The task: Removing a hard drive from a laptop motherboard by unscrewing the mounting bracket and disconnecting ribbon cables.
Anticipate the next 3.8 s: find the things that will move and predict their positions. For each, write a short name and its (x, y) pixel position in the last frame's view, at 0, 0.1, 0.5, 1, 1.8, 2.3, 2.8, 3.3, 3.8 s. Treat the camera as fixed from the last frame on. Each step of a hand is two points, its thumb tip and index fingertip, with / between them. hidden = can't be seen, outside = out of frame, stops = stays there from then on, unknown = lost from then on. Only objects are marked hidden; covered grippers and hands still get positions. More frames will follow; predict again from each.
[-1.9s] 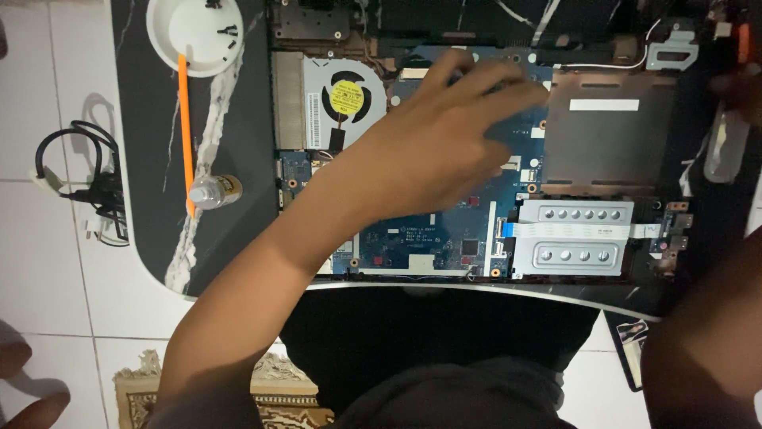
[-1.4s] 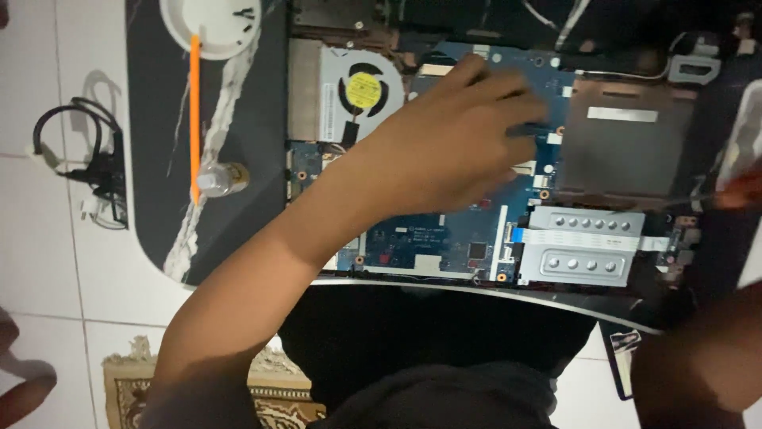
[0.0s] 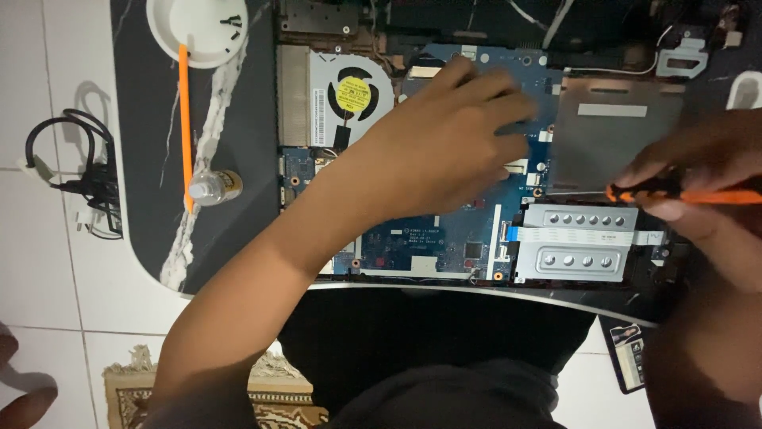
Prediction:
orange and black screwdriver: (669, 193) (669, 209) (655, 221) (667, 230) (638, 202) (658, 214) (662, 215) (660, 220) (653, 216)
right hand: (670, 203)/(635, 186) (679, 229)/(658, 210) (672, 284)/(669, 249) (670, 261)/(657, 248) (682, 234)/(649, 205) (701, 272)/(710, 239) (679, 261)/(713, 247) (697, 261)/(712, 219) (715, 262)/(701, 242)

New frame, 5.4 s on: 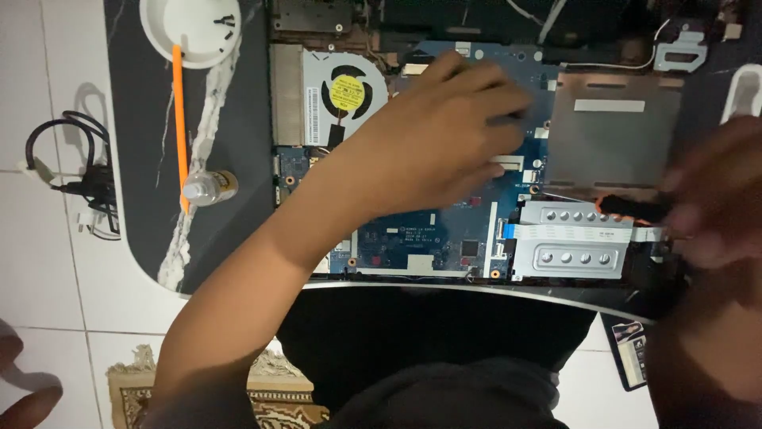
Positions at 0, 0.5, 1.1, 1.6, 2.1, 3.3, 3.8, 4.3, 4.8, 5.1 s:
orange and black screwdriver: (651, 211) (652, 209) (657, 202) (648, 201) (662, 202) (670, 175) (673, 158) (679, 144) (583, 141) (569, 150)
left hand: (486, 165)/(496, 146) (491, 160)/(507, 142) (467, 173)/(516, 169) (467, 188)/(518, 173) (471, 182)/(521, 169) (476, 180)/(519, 172) (472, 178)/(523, 169) (485, 161)/(538, 123) (486, 156)/(516, 65) (488, 155)/(512, 65)
right hand: (700, 260)/(702, 247) (704, 212)/(681, 204) (714, 222)/(723, 216) (697, 265)/(699, 227) (716, 191)/(691, 162) (710, 176)/(712, 152) (689, 148)/(672, 144) (616, 204)/(600, 176) (571, 179)/(552, 176) (590, 174)/(547, 178)

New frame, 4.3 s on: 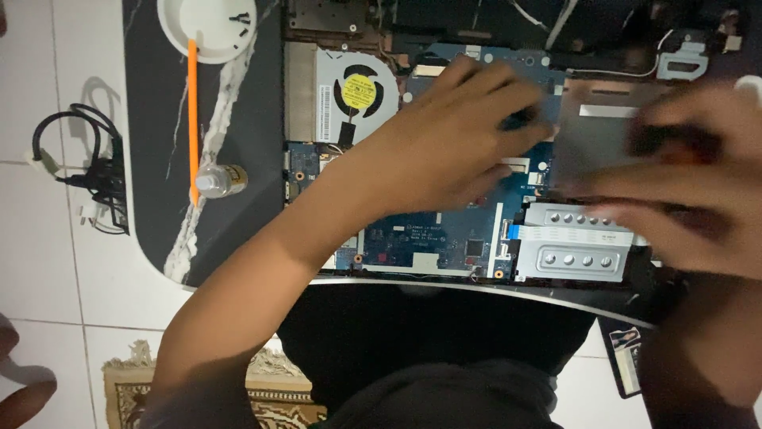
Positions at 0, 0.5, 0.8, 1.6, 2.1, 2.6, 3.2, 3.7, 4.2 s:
orange and black screwdriver: (679, 150) (588, 145) (573, 153) stops
left hand: (492, 162)/(546, 125) (494, 157)/(527, 68) (495, 156)/(523, 68) (495, 162)/(521, 96) (504, 158)/(514, 56) stops
right hand: (617, 208)/(601, 180) (574, 182)/(556, 178) (593, 177)/(552, 180) (597, 182)/(551, 179) (583, 182)/(548, 185) (593, 180)/(553, 180) (580, 180)/(553, 182) (581, 183)/(550, 183) (594, 188)/(551, 184)

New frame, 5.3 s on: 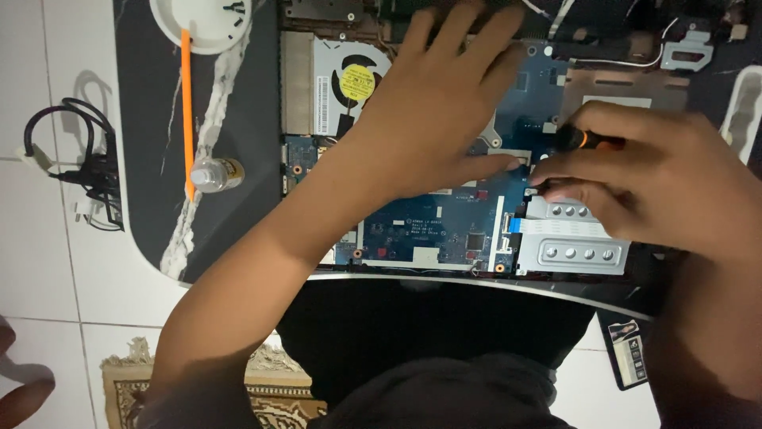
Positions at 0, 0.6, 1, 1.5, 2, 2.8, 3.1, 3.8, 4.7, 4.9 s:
orange and black screwdriver: (583, 139) (575, 141) (663, 78) (695, 80) (740, 82) (736, 57) (735, 48) outside outside outside
left hand: (506, 148)/(514, 42) (502, 147)/(511, 42) (509, 148)/(513, 44) (509, 145)/(516, 48) (513, 149)/(524, 40) (511, 148)/(518, 42) (510, 152)/(523, 32) (512, 150)/(503, 53) (513, 155)/(510, 42) (513, 152)/(510, 44)
right hand: (572, 183)/(551, 176) (594, 172)/(554, 171) (607, 143)/(613, 124) (703, 74)/(672, 43) (686, 78)/outside outside outside outside outside outside

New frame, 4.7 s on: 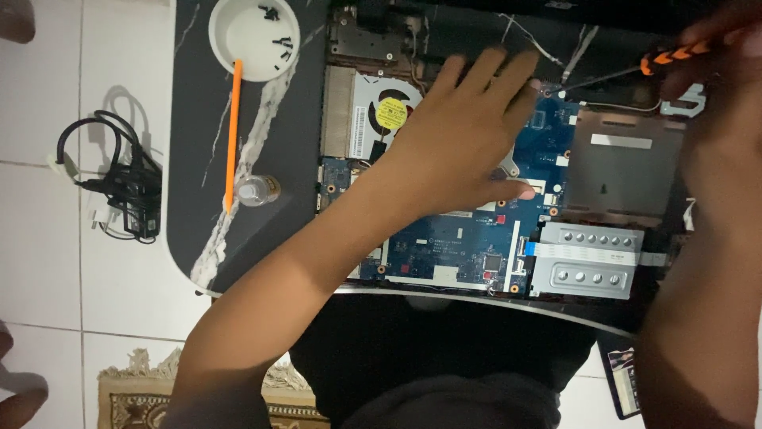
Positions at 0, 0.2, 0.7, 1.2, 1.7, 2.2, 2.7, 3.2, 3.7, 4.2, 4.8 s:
orange and black screwdriver: (676, 56) (675, 53) (666, 52) (665, 46) (659, 58) (658, 79) (663, 76) stops
left hand: (523, 181)/(526, 84) (523, 178)/(526, 85) (524, 179)/(523, 84) (521, 181)/(525, 87) (523, 182)/(533, 80) (523, 179)/(537, 80) (523, 178)/(543, 83) (527, 185)/(545, 85) (524, 187)/(542, 87) (524, 182)/(545, 84) (526, 184)/(550, 84)
right hand: (755, 43)/(702, 35) (742, 45)/(698, 34) (734, 45)/(686, 41) (708, 59)/(694, 35) (721, 70)/(694, 38) (697, 101)/(690, 91) (728, 100)/(713, 72) (753, 95)/(732, 54) (700, 94)/(742, 59) (735, 95)/(744, 62) (665, 94)/(745, 44)

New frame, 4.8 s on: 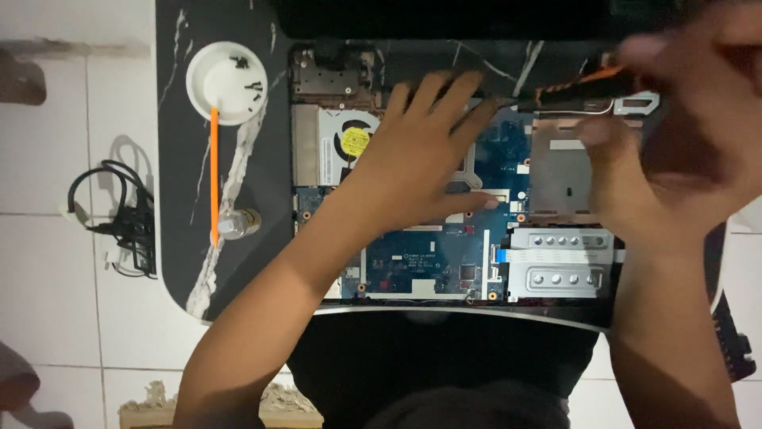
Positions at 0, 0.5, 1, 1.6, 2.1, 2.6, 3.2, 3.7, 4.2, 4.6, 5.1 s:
orange and black screwdriver: (581, 89) (574, 93) (581, 93) (601, 86) (620, 78) (610, 79) (606, 79) (610, 79) (610, 79) (607, 79) (634, 82)
right hand: (584, 102)/(636, 53) (566, 80)/(602, 59) (607, 83)/(611, 54) (664, 53)/(693, 9) (700, 63)/outside (681, 63)/outside (687, 57)/outside (690, 62)/(737, 4) (683, 63)/(731, 3) (680, 63)/(731, 5) (729, 63)/(734, 21)

